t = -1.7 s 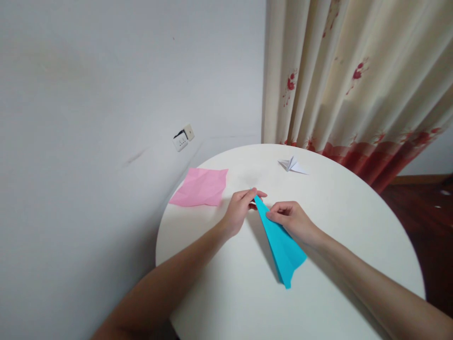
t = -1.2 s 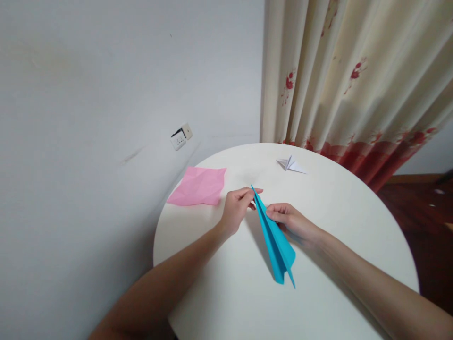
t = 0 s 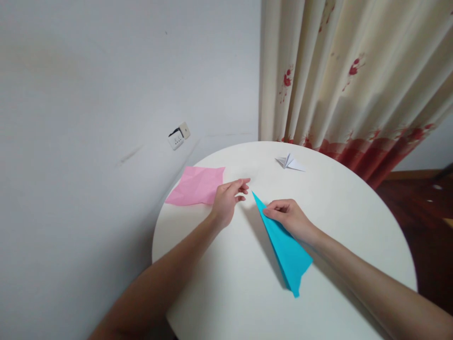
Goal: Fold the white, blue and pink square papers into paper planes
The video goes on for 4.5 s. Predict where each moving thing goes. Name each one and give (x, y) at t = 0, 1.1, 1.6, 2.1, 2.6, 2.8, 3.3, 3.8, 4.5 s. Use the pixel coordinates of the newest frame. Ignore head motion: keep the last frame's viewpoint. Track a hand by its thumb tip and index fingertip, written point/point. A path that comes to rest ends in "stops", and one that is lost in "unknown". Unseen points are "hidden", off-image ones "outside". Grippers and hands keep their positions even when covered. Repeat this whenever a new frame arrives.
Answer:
blue paper plane: (285, 250) (273, 229) (253, 200) (272, 238) (262, 224) (261, 226) (264, 236) (261, 230) (242, 207)
left hand: (246, 181)/(252, 183) (268, 200)/(268, 208) (245, 180)/(246, 186) (275, 210)/(273, 218) (263, 196)/(262, 205) (265, 198)/(265, 207) (274, 206)/(270, 216) (266, 200)/(267, 205) (239, 179)/(239, 182)
right hand: (262, 211)/(267, 218) (261, 214)/(265, 221) (258, 227)/(263, 231) (273, 193)/(271, 203) (267, 203)/(269, 212) (269, 198)/(267, 208) (272, 196)/(273, 204) (267, 202)/(269, 211) (257, 228)/(262, 237)

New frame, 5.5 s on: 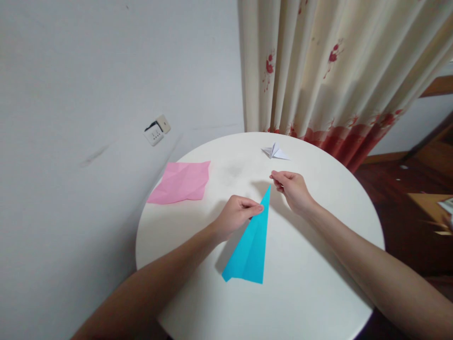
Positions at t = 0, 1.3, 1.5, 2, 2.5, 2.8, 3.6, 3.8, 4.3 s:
blue paper plane: (253, 245) (254, 232) (262, 220) (282, 192) (266, 218) (255, 231) (255, 227) (255, 228) (254, 221)
left hand: (266, 207)/(261, 216) (260, 198)/(262, 206) (263, 203)/(262, 212) (264, 209)/(261, 218) (256, 194)/(259, 203) (265, 207)/(256, 219) (261, 201)/(259, 211) stops
right hand: (271, 172)/(270, 181) (254, 191)/(257, 201) (263, 181)/(264, 189) (288, 162)/(289, 165) (266, 178)/(266, 184) (256, 187)/(257, 197) (253, 190)/(259, 201) (254, 190)/(260, 201) (257, 186)/(262, 197)

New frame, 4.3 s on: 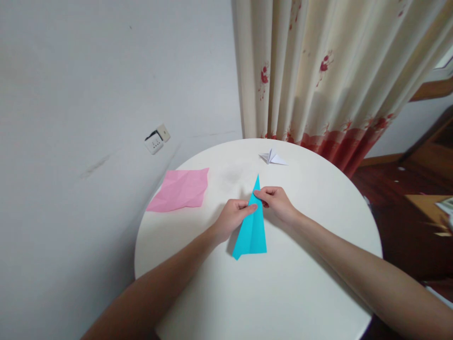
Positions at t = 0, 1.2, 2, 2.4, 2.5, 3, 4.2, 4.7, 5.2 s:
blue paper plane: (253, 226) (250, 213) (253, 224) (255, 234) (257, 236) (263, 242) (258, 222) (256, 226) (256, 228)
left hand: (259, 206)/(257, 214) (253, 200)/(251, 207) (249, 196)/(249, 200) (243, 191)/(245, 196) (246, 192)/(247, 197) (231, 182)/(236, 187) (249, 195)/(253, 197) stops
right hand: (254, 191)/(260, 202) (252, 197)/(257, 204) (250, 203)/(256, 209) (247, 211)/(256, 217) (247, 209)/(254, 216) (246, 212)/(257, 218) (256, 192)/(260, 200) (252, 196)/(256, 204) (252, 197)/(256, 204)

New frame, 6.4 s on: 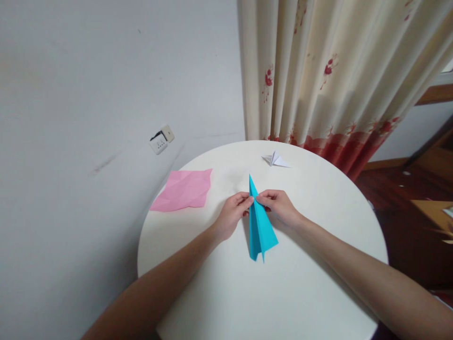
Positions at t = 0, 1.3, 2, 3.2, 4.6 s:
blue paper plane: (259, 227) (254, 235) (261, 239) (232, 205) (259, 241)
left hand: (255, 198)/(256, 198) (249, 195)/(252, 196) (237, 184)/(246, 188) (216, 174)/(217, 177) (252, 197)/(254, 202)
right hand: (255, 198)/(257, 202) (248, 208)/(254, 219) (248, 211)/(257, 222) (248, 237)/(253, 241) (247, 210)/(256, 220)

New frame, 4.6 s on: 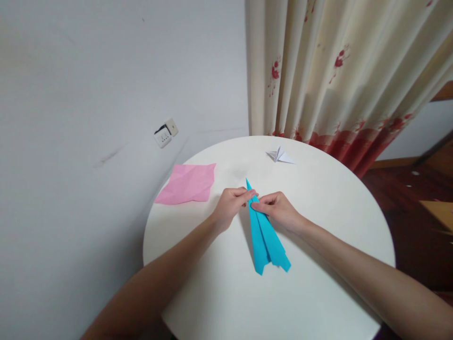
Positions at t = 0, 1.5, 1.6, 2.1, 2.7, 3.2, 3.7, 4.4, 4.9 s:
blue paper plane: (263, 236) (264, 224) (265, 226) (269, 233) (262, 231) (262, 236) (264, 236) (265, 232) (265, 232)
left hand: (257, 193)/(258, 198) (251, 187)/(259, 186) (253, 187)/(260, 184) (253, 197)/(259, 191) (253, 190)/(255, 193) (245, 183)/(246, 184) (238, 176)/(246, 179) (257, 192)/(261, 198) (259, 194)/(265, 200)
right hand: (252, 205)/(260, 215) (257, 195)/(257, 203) (259, 196)/(258, 205) (261, 207)/(261, 214) (249, 206)/(249, 217) (248, 213)/(247, 224) (248, 212)/(247, 223) (250, 206)/(248, 218) (251, 205)/(247, 216)

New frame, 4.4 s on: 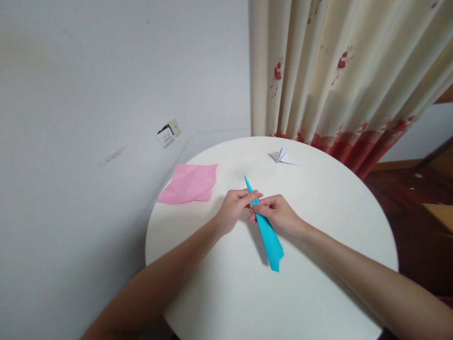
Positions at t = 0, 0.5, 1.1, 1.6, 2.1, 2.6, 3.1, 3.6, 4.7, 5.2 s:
blue paper plane: (268, 232) (268, 232) (249, 201) (249, 196) (250, 199) (249, 206) (251, 198) (233, 185) (251, 210) (255, 202)
left hand: (259, 192)/(263, 198) (262, 194)/(267, 200) (238, 175)/(243, 179) (258, 192)/(261, 195) (255, 188)/(259, 193) (220, 166)/(224, 168) (252, 184)/(255, 187) (228, 168)/(230, 171) (218, 165)/(221, 165) (254, 187)/(257, 190)
right hand: (252, 206)/(250, 218) (254, 205)/(250, 216) (250, 211)/(249, 223) (251, 201)/(251, 216) (254, 201)/(249, 217) (251, 209)/(250, 224) (254, 200)/(249, 215) (258, 192)/(255, 207) (251, 208)/(250, 221) (253, 200)/(252, 212)

